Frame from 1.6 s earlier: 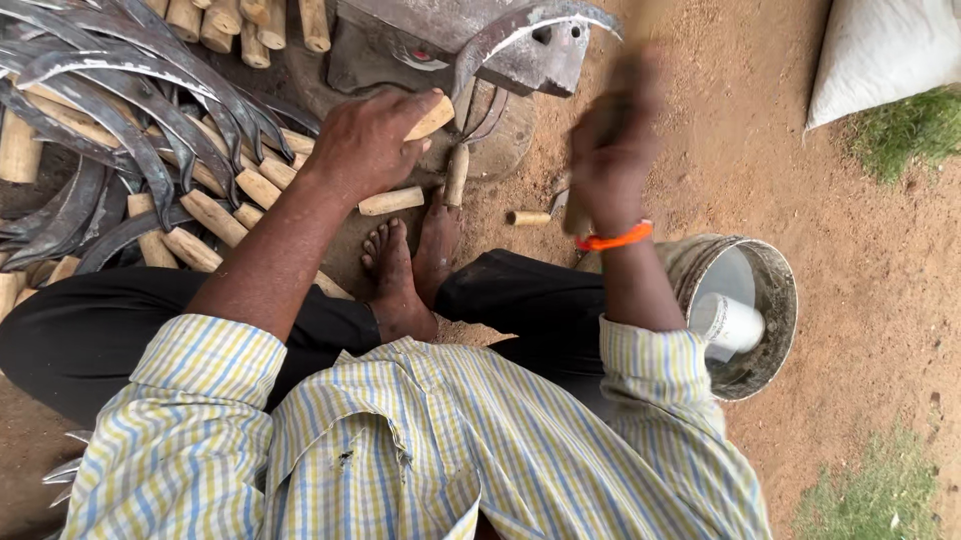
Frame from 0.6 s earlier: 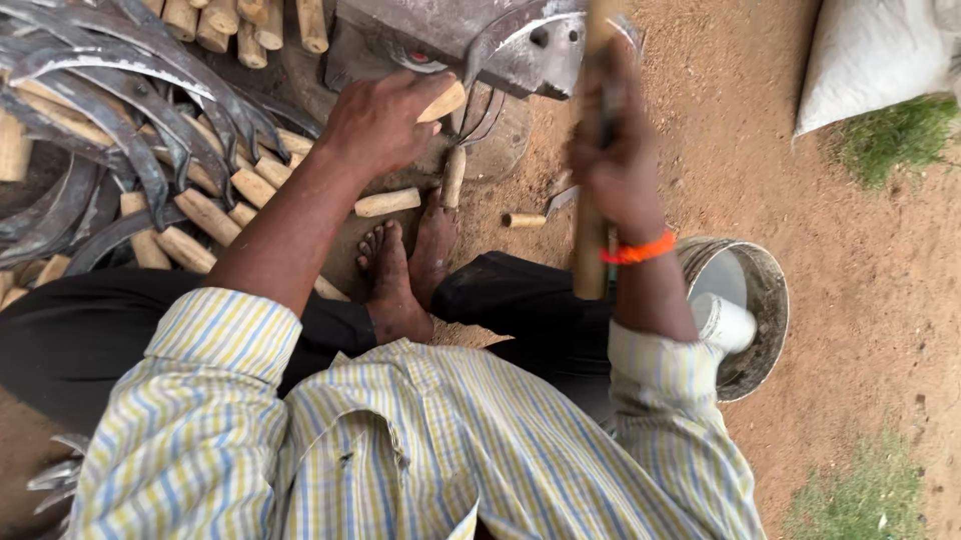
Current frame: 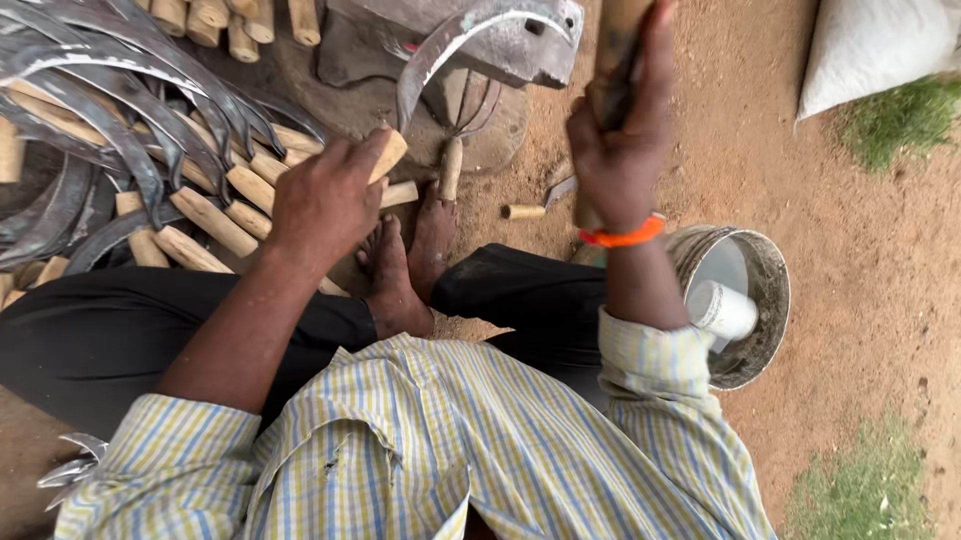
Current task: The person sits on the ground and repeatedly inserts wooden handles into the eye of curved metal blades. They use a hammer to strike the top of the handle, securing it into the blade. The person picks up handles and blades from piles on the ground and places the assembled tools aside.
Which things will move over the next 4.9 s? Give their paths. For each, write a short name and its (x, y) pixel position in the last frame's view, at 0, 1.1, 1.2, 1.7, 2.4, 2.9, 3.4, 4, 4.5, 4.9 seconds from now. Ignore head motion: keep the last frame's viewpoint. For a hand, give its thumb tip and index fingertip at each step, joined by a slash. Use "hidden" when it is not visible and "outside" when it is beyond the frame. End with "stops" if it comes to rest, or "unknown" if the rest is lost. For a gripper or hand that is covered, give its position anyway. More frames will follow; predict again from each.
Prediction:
curved sickle with wooden handle: (411, 83) (376, 66) (403, 51) (424, 47) (443, 25) (444, 53) (442, 71) (448, 86) (432, 113) (66, 63)
hammer with wooden handle: (616, 67) (568, 105) (556, 107) (539, 111) (561, 60) (622, 51) (584, 50) (574, 55) (538, 73) (570, 144)
left hand: (384, 186)/(382, 127) (383, 176)/(348, 135) (413, 157)/(380, 119) (423, 146)/(409, 130) (411, 102)/(422, 108) (409, 125)/(423, 128) (402, 145)/(411, 144) (392, 162)/(402, 159) (366, 180)/(384, 175) (150, 124)/(92, 93)
right hand: (582, 110)/(647, 34) (558, 160)/(596, 78) (541, 169)/(576, 90) (527, 169)/(555, 92) (542, 109)/outside (576, 109)/(654, 17) (564, 108)/(614, 23) (549, 96)/(577, 12) (540, 116)/(552, 26) (557, 195)/(585, 122)

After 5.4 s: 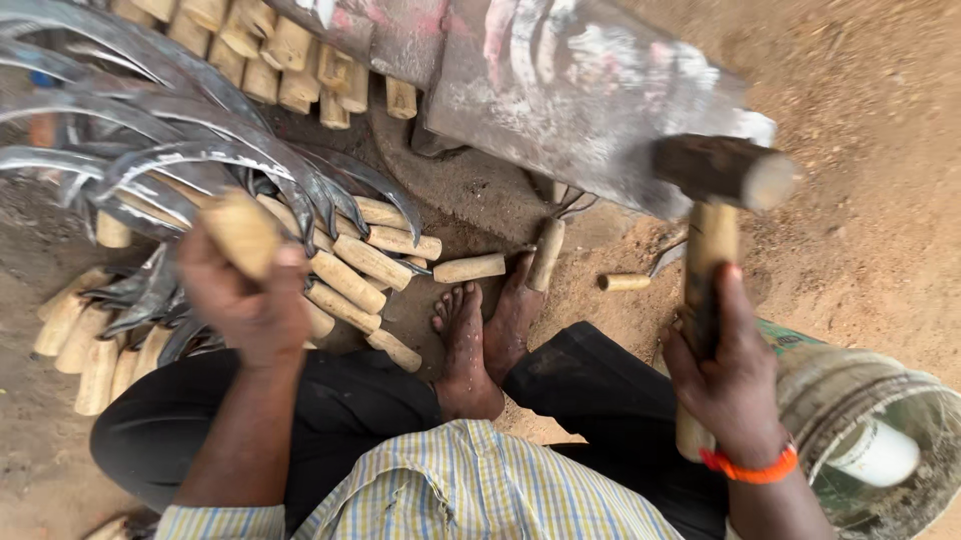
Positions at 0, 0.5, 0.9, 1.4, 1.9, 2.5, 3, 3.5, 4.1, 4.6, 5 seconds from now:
curved sickle with wooden handle: (218, 202) (509, 171) (516, 167) (543, 258) (550, 263) (549, 288) (548, 228) (534, 187) (553, 105) (537, 128) (553, 94)
hammer with wooden handle: (709, 270) (693, 240) (680, 227) (739, 247) (695, 227) (681, 209) (687, 247) (645, 230) (687, 291) (591, 249) (904, 345)
left hand: (286, 248)/(231, 210) (505, 291)/(477, 235) (515, 277)/(491, 225) (450, 344)/(478, 318) (451, 345)/(479, 325) (444, 360)/(472, 343) (502, 322)/(499, 275) (508, 302)/(485, 245) (544, 182)/(539, 162) (555, 167)/(545, 139) (556, 168)/(543, 138)
right hand: (672, 333)/(734, 268) (656, 293)/(730, 216) (648, 272)/(718, 198) (697, 265)/(795, 216) (669, 252)/(710, 181) (660, 241)/(700, 164) (665, 300)/(720, 235) (628, 295)/(669, 225) (645, 334)/(729, 275) (588, 284)/(633, 234) (720, 312)/(895, 421)

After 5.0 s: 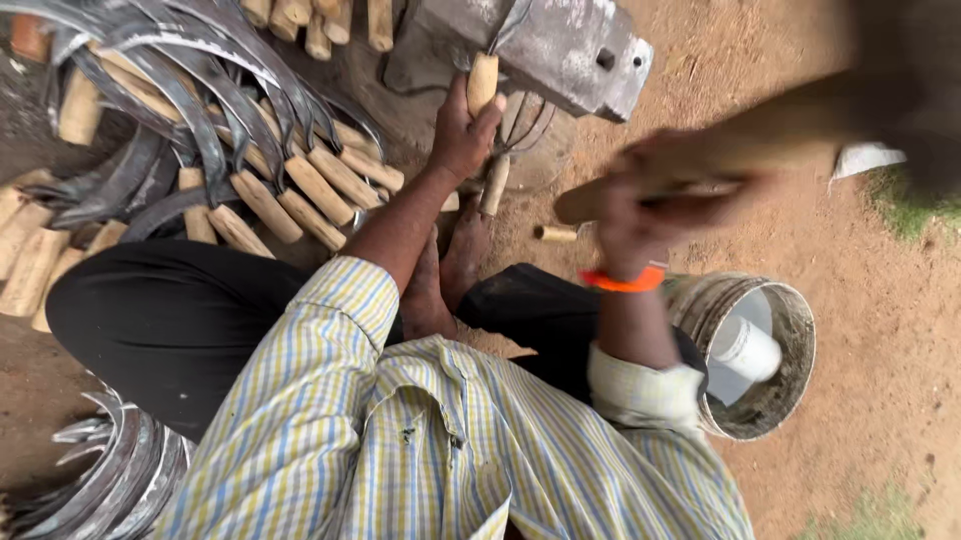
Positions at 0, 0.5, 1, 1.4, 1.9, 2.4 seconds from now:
curved sickle with wooden handle: (503, 33) (499, 25) (499, 17) (474, 53) (488, 43) outside
hammer with wooden handle: (736, 150) (591, 145) (569, 140) (606, 105) (589, 93) (563, 110)
left hand: (505, 92)/(494, 74) (489, 105)/(463, 72) (481, 113)/(453, 74) (401, 138)/(432, 104) (413, 118)/(447, 81) (449, 127)/(424, 69)
right hand: (629, 172)/(736, 191) (573, 195)/(618, 122) (551, 192)/(595, 121) (583, 142)/(636, 61) (575, 145)/(601, 56) (547, 180)/(584, 107)

